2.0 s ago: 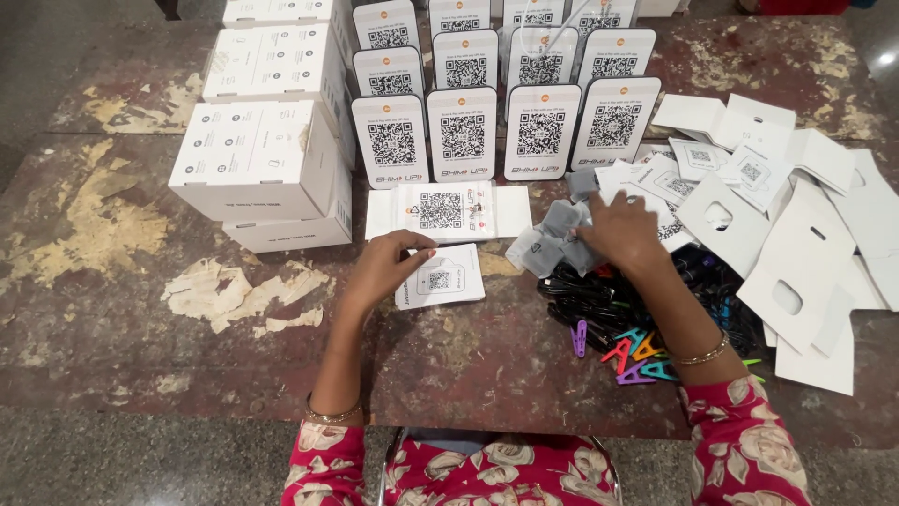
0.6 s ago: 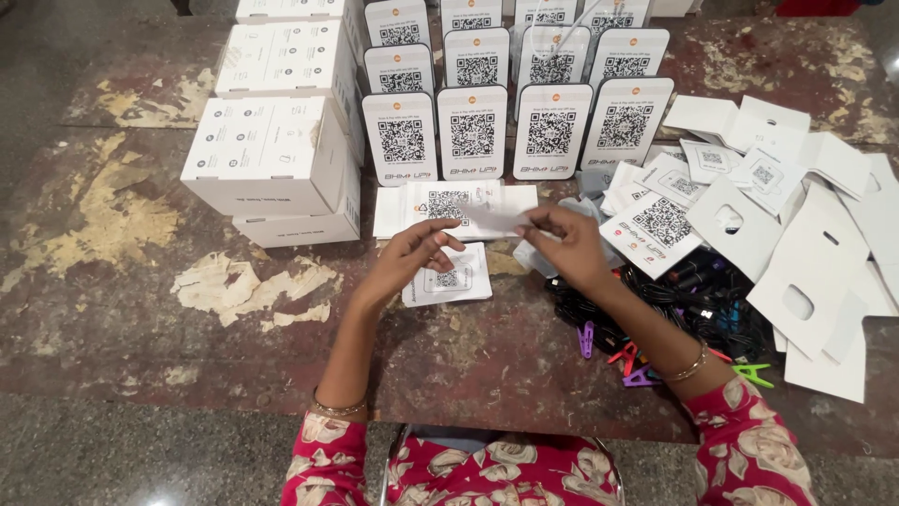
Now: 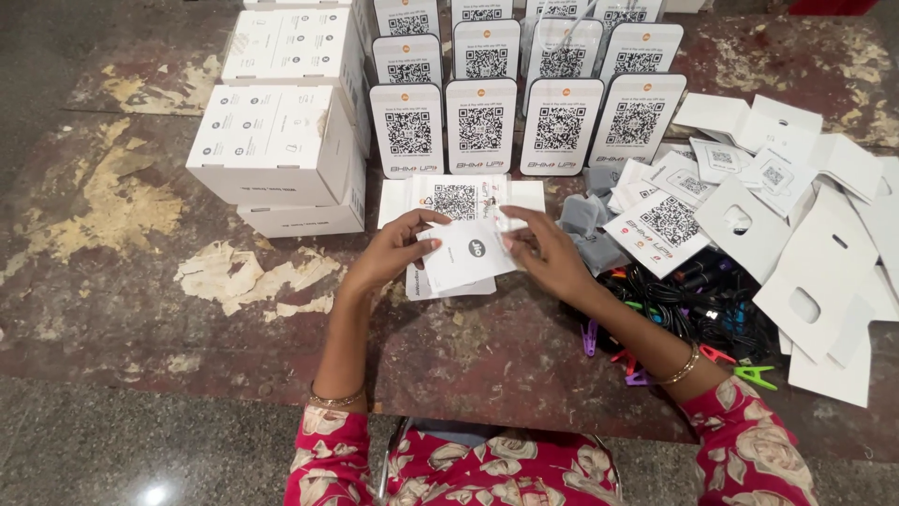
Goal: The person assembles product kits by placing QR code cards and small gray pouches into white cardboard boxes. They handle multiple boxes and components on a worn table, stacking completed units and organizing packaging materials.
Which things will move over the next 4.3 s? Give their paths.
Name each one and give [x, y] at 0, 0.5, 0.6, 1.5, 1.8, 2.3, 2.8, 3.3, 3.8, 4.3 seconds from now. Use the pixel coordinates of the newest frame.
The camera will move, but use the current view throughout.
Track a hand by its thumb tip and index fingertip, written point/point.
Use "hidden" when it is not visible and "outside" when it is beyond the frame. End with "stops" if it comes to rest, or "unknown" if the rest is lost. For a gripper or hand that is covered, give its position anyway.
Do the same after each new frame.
white Jio logo booklet: [468, 254] [459, 265] [458, 268] stops
BHIM UPI QR card: [669, 224] [669, 224] [669, 224] [669, 224] [669, 224] [570, 222] [498, 221] [453, 196] [458, 202] [455, 206]
BHIM UPI QR card: hidden hidden hidden hidden hidden hidden [665, 205] [665, 205] [665, 205] [640, 191]
left hand: [442, 246]/[449, 225] [430, 253]/[426, 236] [426, 258]/[422, 241] [423, 261]/[418, 245] [430, 253]/[425, 235] [449, 242]/[446, 232] [454, 239]/[455, 226] [409, 215]/[396, 189] [419, 221]/[414, 200] [423, 227]/[420, 206]
right hand: [507, 242]/[502, 210] [498, 271]/[498, 235] [495, 275]/[495, 242] [499, 272]/[493, 243] [560, 237]/[560, 202] [626, 208]/[615, 178] [552, 194]/[553, 162] [510, 212]/[516, 171] [510, 226]/[511, 182] [634, 228]/[629, 195]

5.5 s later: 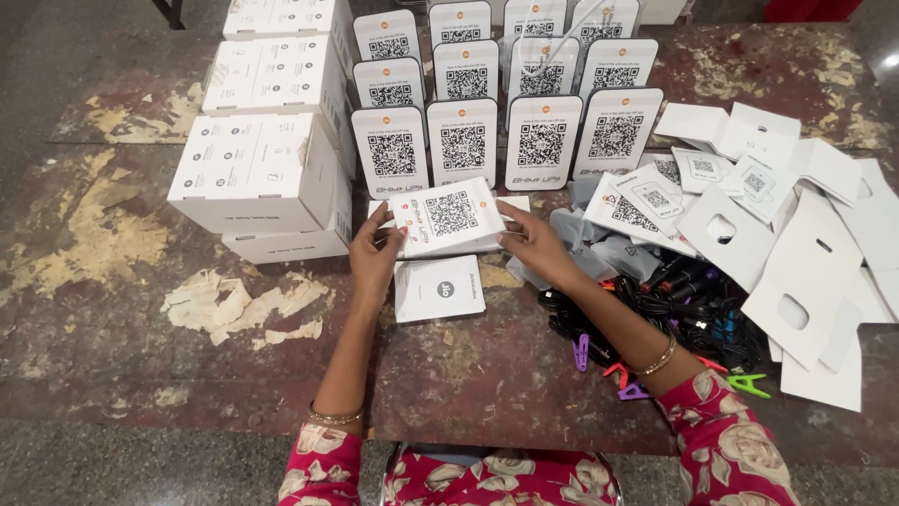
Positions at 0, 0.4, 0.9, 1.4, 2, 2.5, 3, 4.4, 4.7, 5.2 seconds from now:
BHIM UPI QR card: [631, 212] [631, 212] [631, 212] [624, 209] [537, 197] [467, 210] [448, 215] [456, 222] stops
left hand: [404, 230]/[386, 203] [416, 245]/[400, 217] [433, 261]/[404, 217] [432, 259]/[404, 218] [439, 240]/[433, 213] [409, 231]/[404, 216] [415, 237]/[380, 196] [427, 261]/[402, 201] [430, 254]/[401, 199] [428, 252]/[404, 202]
right hand: [497, 237]/[497, 200] [500, 243]/[497, 208] [502, 248]/[498, 214] [612, 229]/[600, 202] [581, 179]/[589, 150] [516, 219]/[518, 191] [497, 245]/[500, 212] [500, 258]/[499, 213] [536, 232]/[528, 198] [621, 235]/[599, 199]

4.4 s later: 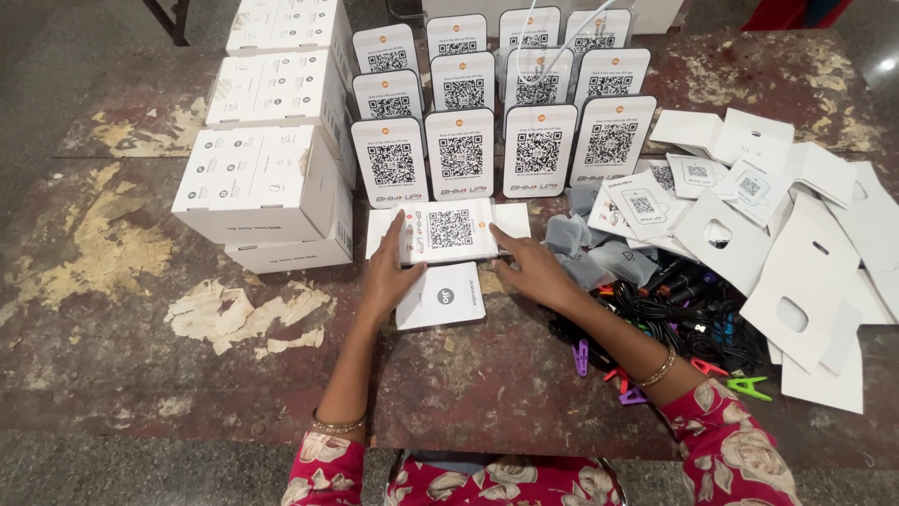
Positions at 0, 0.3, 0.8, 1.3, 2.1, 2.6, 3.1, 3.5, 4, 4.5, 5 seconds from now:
BHIM UPI QR card: [615, 214] [615, 214] [611, 212] [611, 182] [493, 211] [439, 226] stops
left hand: [425, 268]/[399, 210] [427, 262]/[397, 208] [425, 259]/[400, 211] [425, 256]/[397, 208] [435, 254]/[437, 229] [405, 237]/[384, 210] [412, 252]/[384, 216] [413, 252]/[388, 218] stops
right hand: [496, 264]/[494, 220] [531, 238]/[522, 204] [615, 239]/[592, 205] [627, 180]/[629, 165] [549, 195]/[554, 189] [503, 241]/[498, 212] [497, 251]/[496, 215] [493, 253]/[495, 215] [535, 254]/[534, 210] [582, 235]/[560, 197] [578, 235]/[556, 211]

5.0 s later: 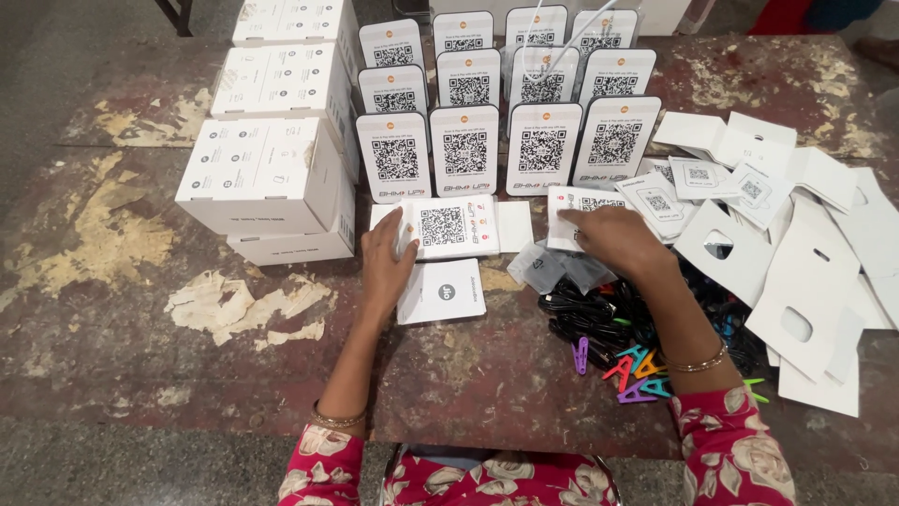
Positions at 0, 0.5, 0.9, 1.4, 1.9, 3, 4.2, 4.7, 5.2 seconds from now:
BHIM UPI QR card: [598, 214] [586, 205] [506, 212] [450, 220] [446, 222] [438, 224] [438, 224] hidden hidden
BHIM UPI QR card: hidden [591, 238] [591, 238] [591, 238] [591, 238] [594, 233] [513, 214] [457, 228] [448, 219]
left hand: [416, 246]/[398, 210] [417, 244]/[403, 210] [450, 259]/[456, 241] [404, 225]/[391, 208] [415, 244]/[394, 205] [413, 251]/[402, 215] [438, 245]/[436, 222] [409, 232]/[398, 212] [404, 237]/[393, 211]
right hand: [584, 236]/[562, 211] [586, 205]/[589, 188] [545, 201]/[554, 178] [504, 233]/[504, 211] [497, 254]/[497, 224] [537, 265]/[537, 226] [567, 192]/[553, 174] [506, 237]/[504, 200] [503, 251]/[498, 211]

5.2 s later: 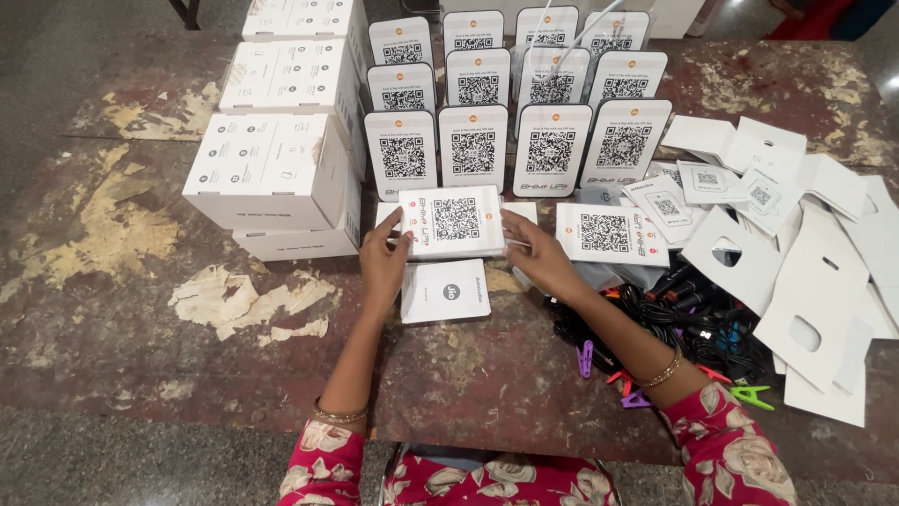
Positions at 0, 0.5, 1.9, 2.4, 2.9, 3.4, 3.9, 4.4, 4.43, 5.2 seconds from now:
BHIM UPI QR card: [604, 233] [604, 233] hidden [511, 222] [465, 213] [457, 225] stops
left hand: [409, 235]/[398, 209] [414, 246]/[402, 220] [424, 242]/[419, 213] [463, 267]/[464, 241] [414, 232]/[397, 206] [414, 240]/[407, 220] [415, 246]/[411, 224] stops
right hand: [508, 252]/[504, 211] [500, 258]/[504, 213] [596, 213]/[571, 181] [558, 203]/[562, 188] [517, 234]/[511, 212] [508, 252]/[501, 234] [527, 240]/[522, 214] [609, 240]/[608, 183] [614, 245]/[610, 190] [653, 183]/[648, 166]

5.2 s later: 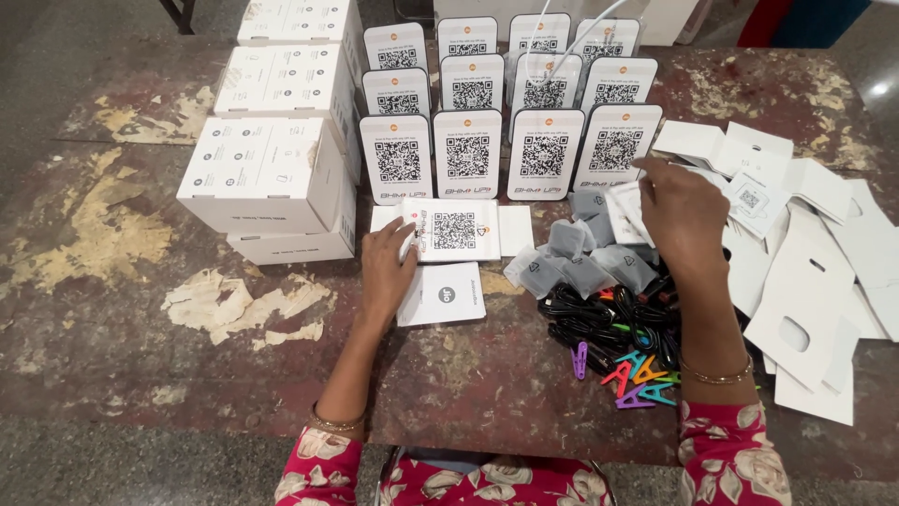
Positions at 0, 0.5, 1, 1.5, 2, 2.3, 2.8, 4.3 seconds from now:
BHIM UPI QR card: [632, 211] [634, 212] [581, 182] [474, 217] [438, 221] [439, 222] [445, 226] [442, 229]
left hand: [413, 249]/[409, 227] [415, 250]/[411, 227] [421, 245]/[417, 224] [438, 247]/[439, 248] [407, 236]/[380, 207] [413, 232]/[388, 201] [414, 248]/[396, 220] [415, 252]/[406, 220]
right hand: [644, 181]/[638, 164] [625, 246]/[617, 219] [638, 154]/[639, 138] [536, 204]/[539, 194] [506, 239]/[497, 223] [501, 250]/[496, 239] [503, 252]/[499, 242] [648, 253]/[638, 205]

